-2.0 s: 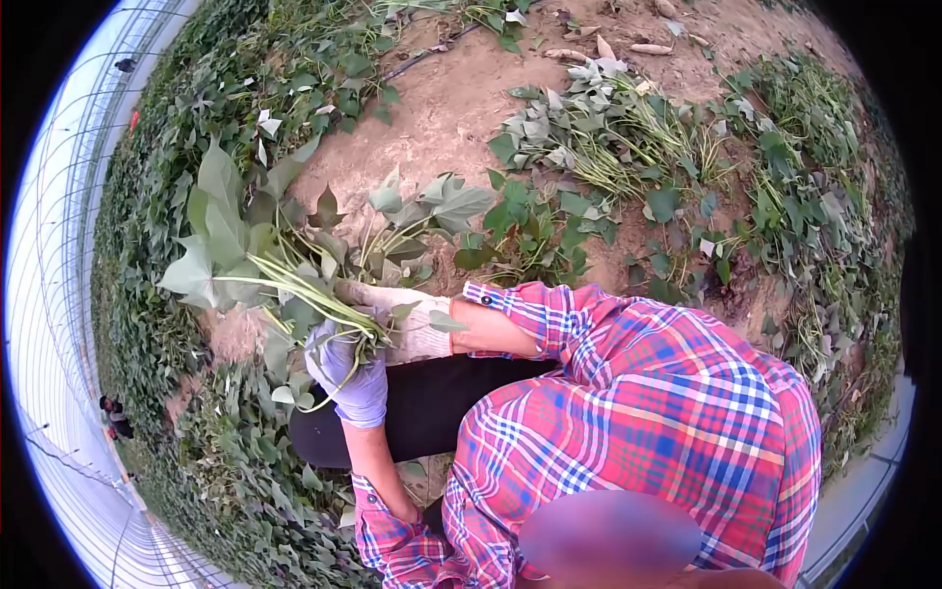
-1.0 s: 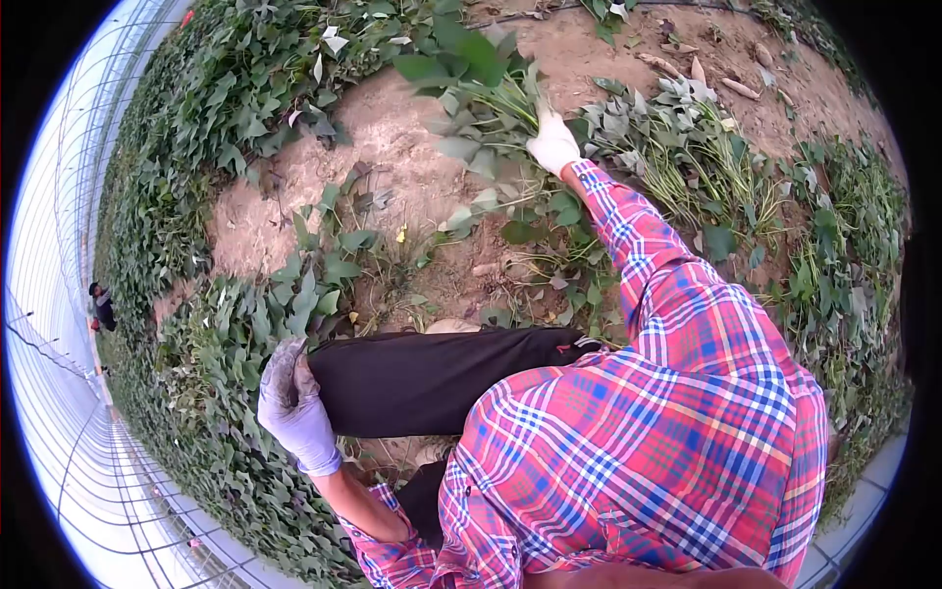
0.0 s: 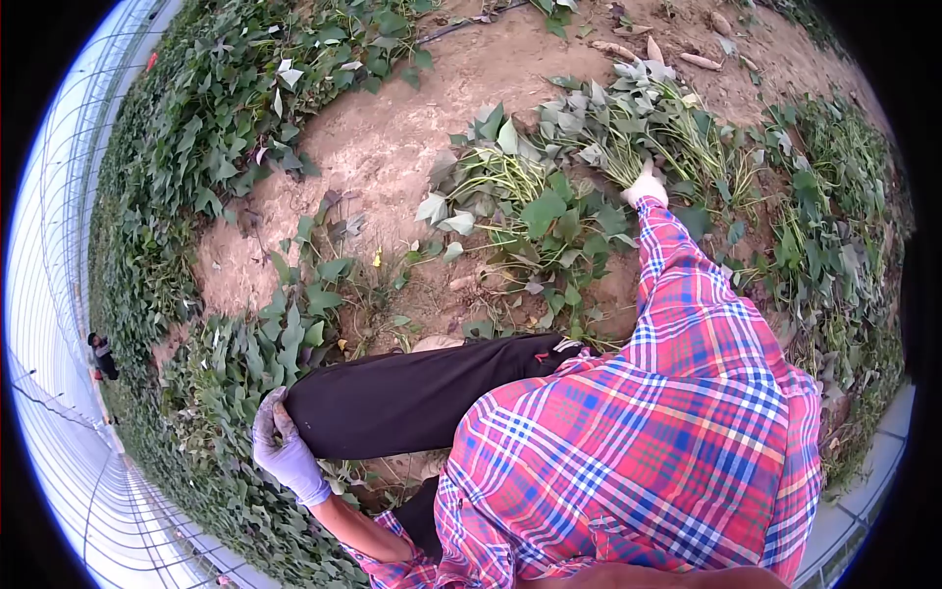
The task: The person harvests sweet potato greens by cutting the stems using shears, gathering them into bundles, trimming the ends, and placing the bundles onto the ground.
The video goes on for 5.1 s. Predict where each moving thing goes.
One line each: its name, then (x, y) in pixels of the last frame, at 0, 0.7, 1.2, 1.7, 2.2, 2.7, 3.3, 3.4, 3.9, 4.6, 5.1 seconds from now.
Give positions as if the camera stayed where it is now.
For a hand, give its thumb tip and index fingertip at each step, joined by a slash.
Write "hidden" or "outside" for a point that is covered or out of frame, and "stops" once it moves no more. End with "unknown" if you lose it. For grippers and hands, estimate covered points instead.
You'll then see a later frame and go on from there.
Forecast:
black metal shears: hidden hidden hidden (399, 370) (399, 370) (397, 372) (401, 373) (398, 381) (291, 384) (298, 338) (303, 310)
left hand: (276, 406)/(275, 395) (280, 400)/(280, 388) (270, 459)/(264, 447) (312, 569)/(304, 563) (334, 560)/(327, 557) (346, 562)/(336, 558) (343, 559)/(334, 556) (343, 558)/(333, 556) (341, 535)/(335, 529) (402, 435)/(404, 436) (319, 387)/(316, 381)
right hand: (622, 192)/(648, 161) (635, 159)/(647, 155) (616, 129)/(624, 119) (394, 191)/(384, 177) (323, 424)/(324, 418) (385, 376)/(378, 375) (392, 377)/(389, 373) (393, 387)/(391, 380) (287, 391)/(280, 384) (325, 387)/(333, 374) (292, 326)/(302, 329)

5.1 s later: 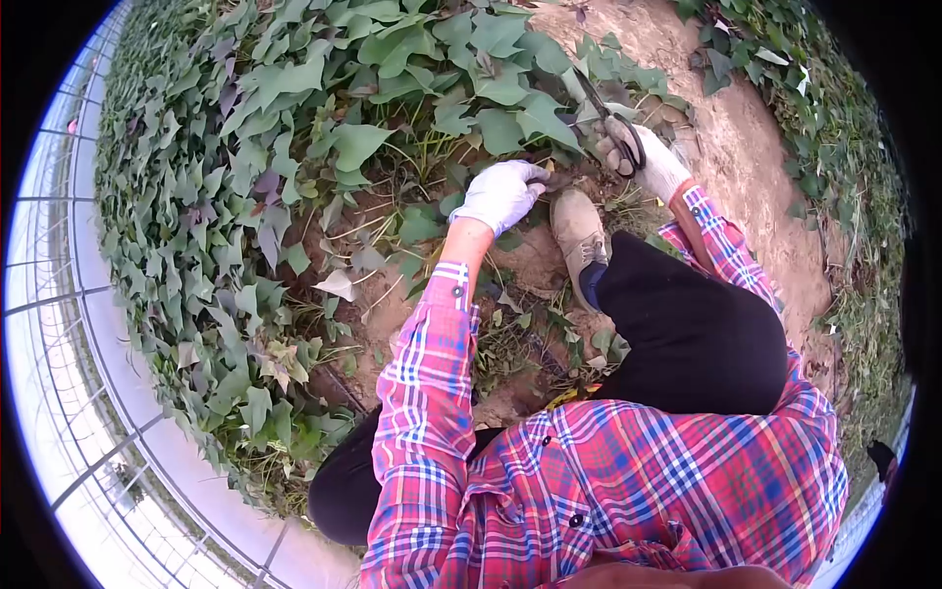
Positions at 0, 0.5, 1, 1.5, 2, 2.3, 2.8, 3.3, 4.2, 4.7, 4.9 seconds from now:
black metal shears: (608, 118) (521, 194) (510, 219) (502, 222) (566, 180) (556, 187) (611, 168) (594, 195) (617, 195) (602, 196) (579, 188)
bunch of leafy sweet potato stems: hidden hidden hidden hidden hidden (449, 199) (445, 170) (427, 129) (415, 224) (471, 195) (476, 190)
left hand: (534, 186)/(532, 173) (405, 191)/(391, 156) (474, 244)/(469, 226) (479, 241)/(469, 224) (489, 184)/(479, 160) (489, 204)/(474, 182) (406, 192)/(388, 189) (319, 145)/(324, 128) (495, 163)/(487, 161) (513, 182)/(501, 175) (511, 178)/(493, 172)
right hand: (611, 120)/(598, 130) (530, 176)/(521, 207) (505, 221)/(513, 235) (487, 226)/(523, 224) (557, 184)/(556, 193) (543, 184)/(542, 197) (611, 158)/(602, 181) (596, 191)/(606, 207) (616, 193)/(616, 210) (603, 195)/(611, 209) (586, 193)/(597, 196)

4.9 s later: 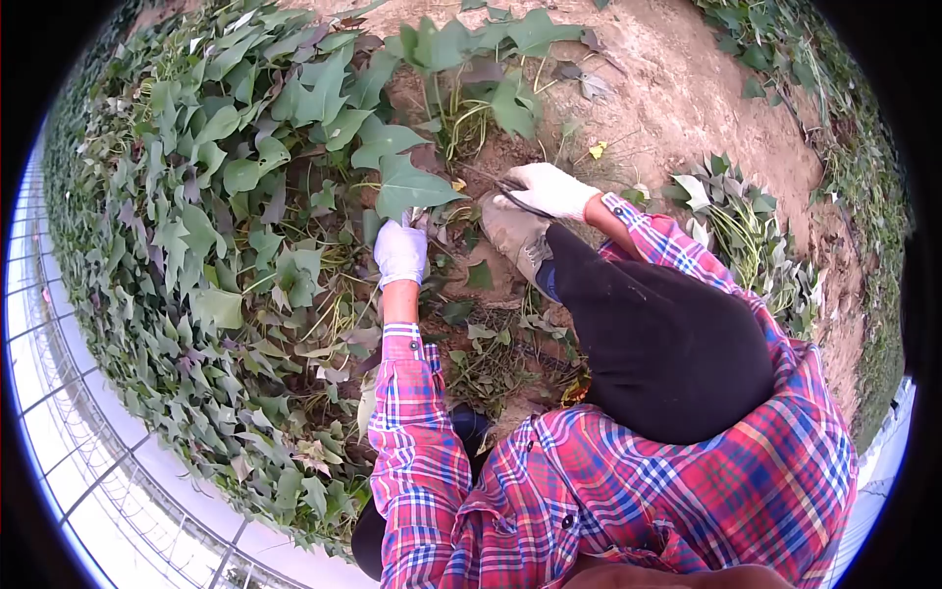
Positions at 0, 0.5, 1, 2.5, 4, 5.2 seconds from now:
black metal shears: (500, 184) (500, 186) (513, 187) (500, 212) (510, 160) (534, 112)
bunch of leafy sweet potato stems: (397, 243) (404, 179) (403, 205) (421, 256) (410, 240) (397, 227)
left hand: (424, 214)/(406, 215) (425, 159)/(438, 146) (422, 182)/(421, 178) (430, 212)/(419, 211) (413, 206)/(405, 200) (377, 215)/(369, 204)
right hand: (501, 200)/(518, 190) (508, 210)/(525, 185) (520, 211)/(529, 191) (503, 224)/(497, 220) (504, 174)/(532, 159) (528, 134)/(534, 121)

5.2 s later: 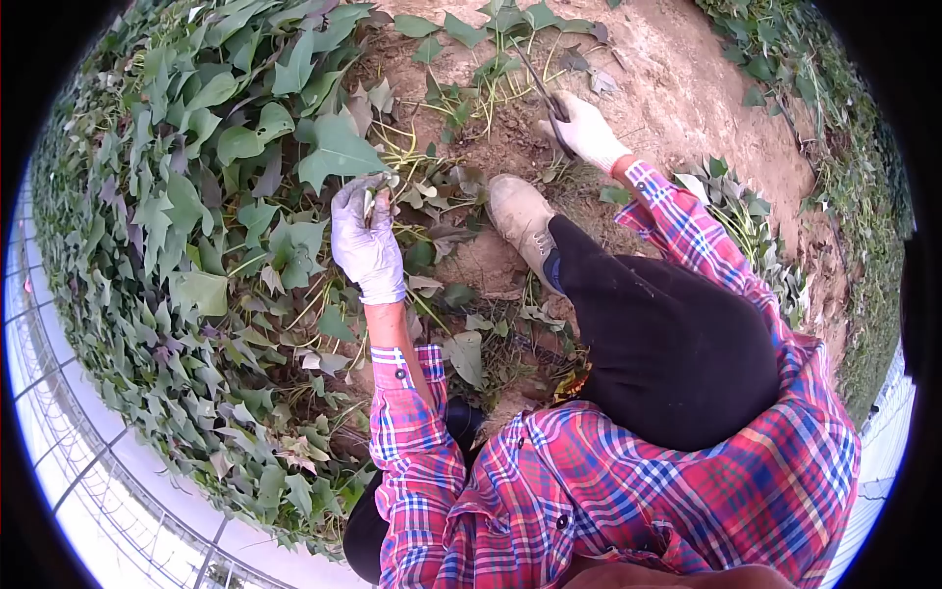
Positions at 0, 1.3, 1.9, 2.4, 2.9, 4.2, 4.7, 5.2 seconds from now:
black metal shears: (548, 100) (594, 572) outside outside outside (434, 353) (432, 279) (362, 251)
bunch of leafy sweet potato stems: (405, 206) (468, 542) (342, 531) outside (396, 580) (230, 537) (275, 326) (299, 319)
left hand: (385, 192)/(375, 180) outside/(351, 559) (239, 490)/(208, 469) outside/(169, 581) outside/(200, 576) (216, 512)/(198, 496) (296, 271)/(299, 260) (312, 323)/(299, 317)
right hand: (540, 121)/(546, 109) (607, 584)/(516, 500) outside/(366, 545) outside outside (430, 385)/(465, 352) (434, 278)/(438, 261) (365, 267)/(385, 260)

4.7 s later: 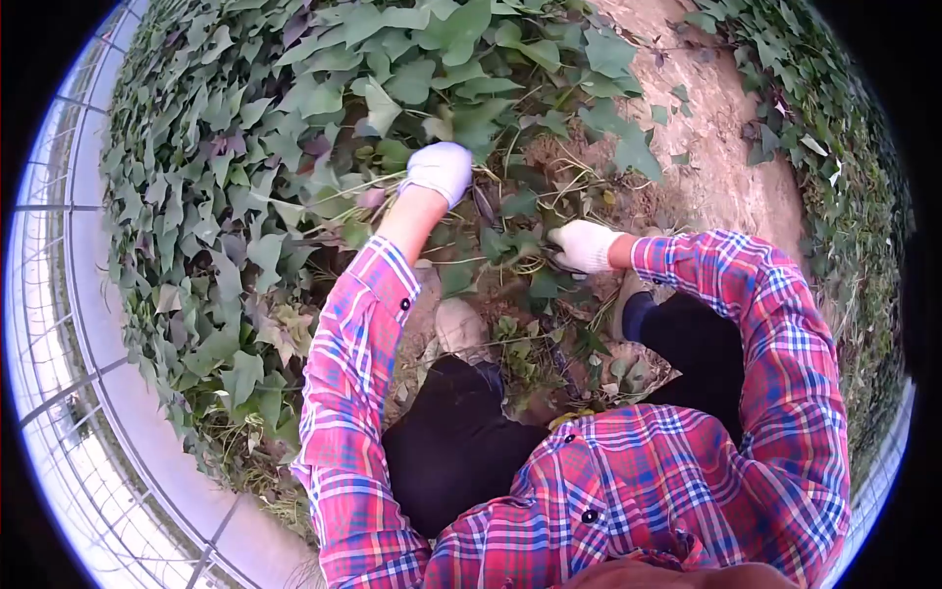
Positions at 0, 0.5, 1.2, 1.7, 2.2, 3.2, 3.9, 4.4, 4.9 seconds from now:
black metal shears: (551, 255) (545, 188) (506, 237) (518, 227) (516, 216) (523, 211) (516, 232) (507, 218) (510, 211)
bunch of leafy sweet potato stems: (390, 191) (393, 211) (418, 208) (411, 196) (431, 179) (429, 185) (386, 233) (416, 232) (429, 228)
left hand: (457, 163)/(460, 159) (403, 222)/(392, 209) (430, 201)/(434, 161) (438, 195)/(429, 187) (466, 179)/(457, 163) (479, 190)/(463, 183) (392, 218)/(385, 214) (460, 206)/(447, 201) (465, 211)/(447, 207)
right hand: (557, 254)/(562, 245) (546, 199)/(552, 209) (505, 238)/(507, 240) (517, 236)/(521, 244) (520, 213)/(533, 247) (525, 196)/(528, 229) (510, 237)/(516, 256) (508, 209)/(516, 246) (507, 213)/(514, 240)

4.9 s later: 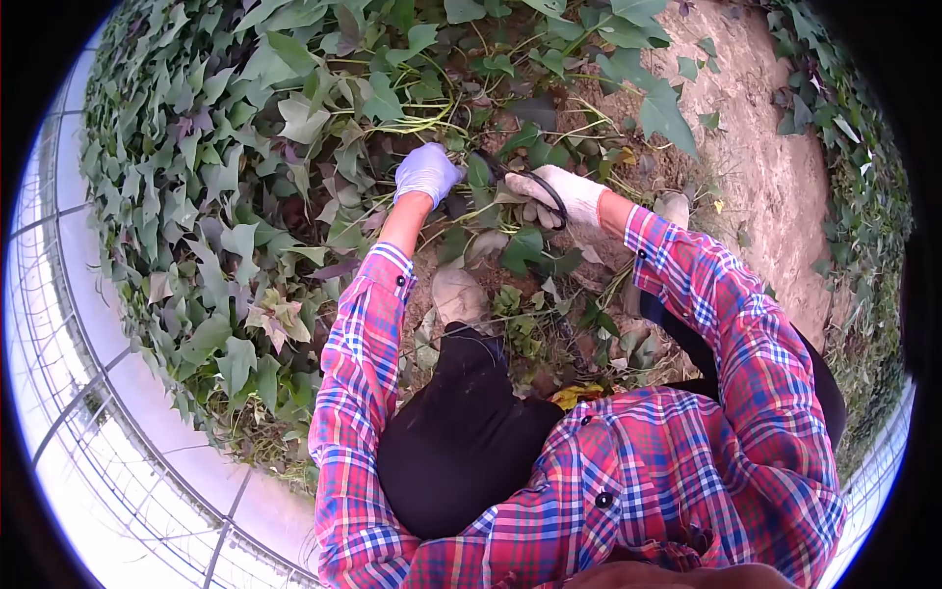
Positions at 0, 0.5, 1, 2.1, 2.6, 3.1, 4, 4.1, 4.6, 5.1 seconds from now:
black metal shears: (512, 174) (545, 139) (506, 177) (507, 147) (500, 140) (487, 137) (513, 86) (507, 78) (472, 119) (534, 103)
bunch of leafy sweet potato stems: (419, 191) (402, 221) (416, 189) (404, 157) (408, 154) (408, 155) (408, 155) (409, 155) (460, 151) (495, 237)
left hand: (461, 171)/(440, 166) (416, 214)/(384, 210) (450, 173)/(429, 158) (440, 132)/(424, 124) (438, 127)/(426, 121) (439, 127)/(426, 123) (446, 127)/(429, 123) (450, 130)/(429, 127) (461, 146)/(456, 134) (500, 295)/(499, 278)
right hand: (508, 178)/(517, 206) (537, 147)/(544, 172) (503, 184)/(517, 196) (502, 161)/(525, 162) (494, 160)/(526, 157) (483, 162)/(517, 157) (512, 114)/(525, 89) (513, 101)/(520, 74) (480, 155)/(481, 129) (520, 120)/(532, 128)

